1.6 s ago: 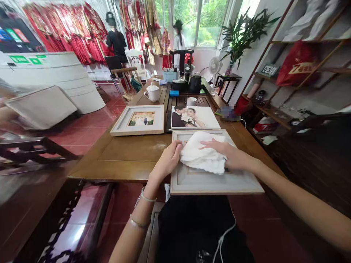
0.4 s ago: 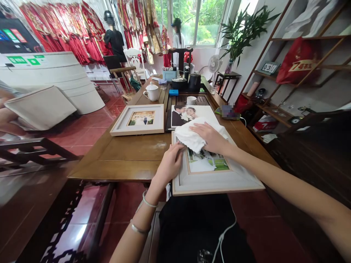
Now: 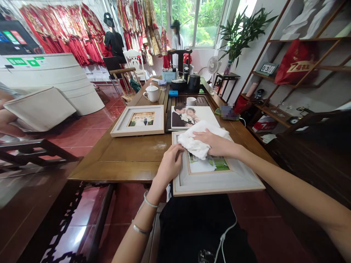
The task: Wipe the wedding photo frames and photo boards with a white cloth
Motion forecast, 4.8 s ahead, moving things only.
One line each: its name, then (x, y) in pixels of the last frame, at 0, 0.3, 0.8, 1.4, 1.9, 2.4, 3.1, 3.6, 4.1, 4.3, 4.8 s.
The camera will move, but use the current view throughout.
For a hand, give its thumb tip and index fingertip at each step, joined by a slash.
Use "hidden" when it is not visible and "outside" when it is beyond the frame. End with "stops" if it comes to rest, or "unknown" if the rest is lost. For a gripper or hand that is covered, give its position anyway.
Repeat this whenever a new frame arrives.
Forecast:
white cloth: (202, 139) (224, 153) (234, 154) (226, 137) (253, 198) (222, 135) (226, 175) (221, 157) (208, 145) (215, 166) (222, 157)
right hand: (206, 150)/(189, 142) (230, 164)/(211, 156) (239, 163)/(225, 153) (225, 149)/(213, 137) (261, 213)/(237, 192) (221, 144)/(212, 134) (232, 192)/(211, 177) (226, 167)/(209, 156) (211, 158)/(197, 146) (220, 178)/(202, 167) (230, 165)/(212, 157)

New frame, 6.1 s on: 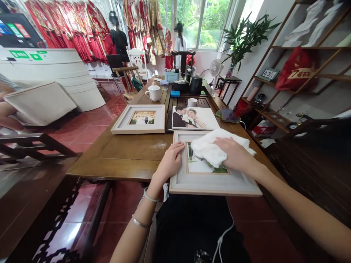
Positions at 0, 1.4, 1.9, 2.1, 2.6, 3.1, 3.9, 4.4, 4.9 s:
white cloth: (219, 148) (211, 183) (230, 147) (226, 134) (226, 141) (245, 185) (225, 151) (232, 175) (222, 132)
right hand: (216, 155)/(209, 147) (220, 200)/(198, 193) (243, 164)/(221, 152) (229, 145)/(216, 137) (227, 154)/(215, 143) (250, 200)/(229, 186) (227, 166)/(214, 157) (236, 186)/(218, 176) (220, 140)/(209, 131)

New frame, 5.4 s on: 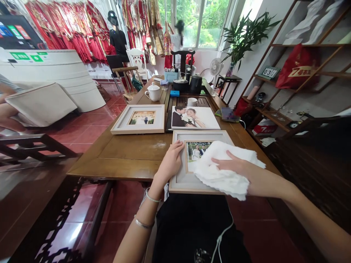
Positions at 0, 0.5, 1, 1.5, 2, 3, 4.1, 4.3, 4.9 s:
white cloth: (227, 168) (231, 163) (214, 139) (230, 182) (215, 135) hidden (203, 163) (201, 177) (237, 159)
right hand: (228, 185)/(211, 178) (233, 172)/(217, 165) (212, 150)/(199, 141) (233, 194)/(214, 184) (213, 145)/(201, 136) unknown

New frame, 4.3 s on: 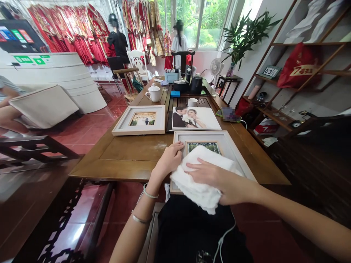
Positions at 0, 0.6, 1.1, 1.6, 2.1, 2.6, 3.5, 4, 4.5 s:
white cloth: (202, 178) (238, 160) (224, 131) (247, 181) (234, 154) (222, 145) (260, 168) (254, 162) (254, 162)
framed green garden wedding photo: (208, 158) (208, 159) (208, 159) (208, 159) (209, 159) (208, 159) (200, 160) (190, 162) (193, 160)
left hand: (179, 151)/(188, 150) (182, 151)/(188, 146) (179, 152)/(187, 145) (179, 152)/(187, 145) (179, 152)/(186, 146) (178, 152)/(186, 146) (173, 150)/(167, 136) (163, 153)/(156, 144) (160, 150)/(156, 140)
right hand: (208, 196)/(189, 188) (251, 174)/(220, 162) (227, 141)/(214, 132) (253, 194)/(234, 176) (235, 163)/(222, 156) (223, 156)/(211, 145) (271, 170)/(263, 171) unknown

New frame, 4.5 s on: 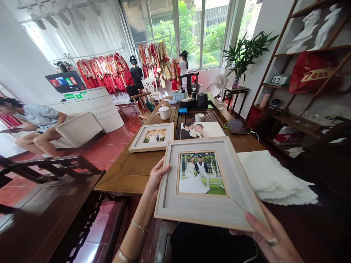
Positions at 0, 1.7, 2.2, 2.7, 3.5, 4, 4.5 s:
white cloth: (273, 178) (273, 178) (273, 178) (273, 178) (273, 178) (273, 178) (264, 176)
framed green garden wedding photo: (202, 175) (157, 171) (148, 146) (151, 143) (153, 138) stops
framed golden backdrop wedding photo: (154, 137) (92, 122) (106, 119) (122, 116) (186, 166) (202, 174) (205, 174)
left hand: (171, 165)/(168, 156) (71, 136)/(65, 137) unknown
right hand: (247, 208)/(242, 187) (192, 185)/(188, 174) (168, 155)/(169, 150) (166, 146)/(168, 142) (234, 179)/(222, 168) (275, 208)/(268, 191) (275, 199)/(272, 179)

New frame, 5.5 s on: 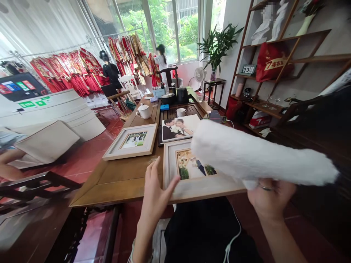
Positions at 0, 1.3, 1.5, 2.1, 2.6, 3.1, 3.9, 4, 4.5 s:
white cloth: hidden (172, 153) (176, 168) (176, 157) (196, 159) (174, 166) (187, 190) (181, 197) (171, 150)
left hand: (173, 176)/(162, 161) (172, 170)/(184, 150) (173, 191)/(189, 164) (178, 173)/(187, 150) (196, 176)/(209, 157) (174, 184)/(184, 161) (177, 217)/(202, 183) (169, 228)/(196, 187) (173, 164)/(182, 146)

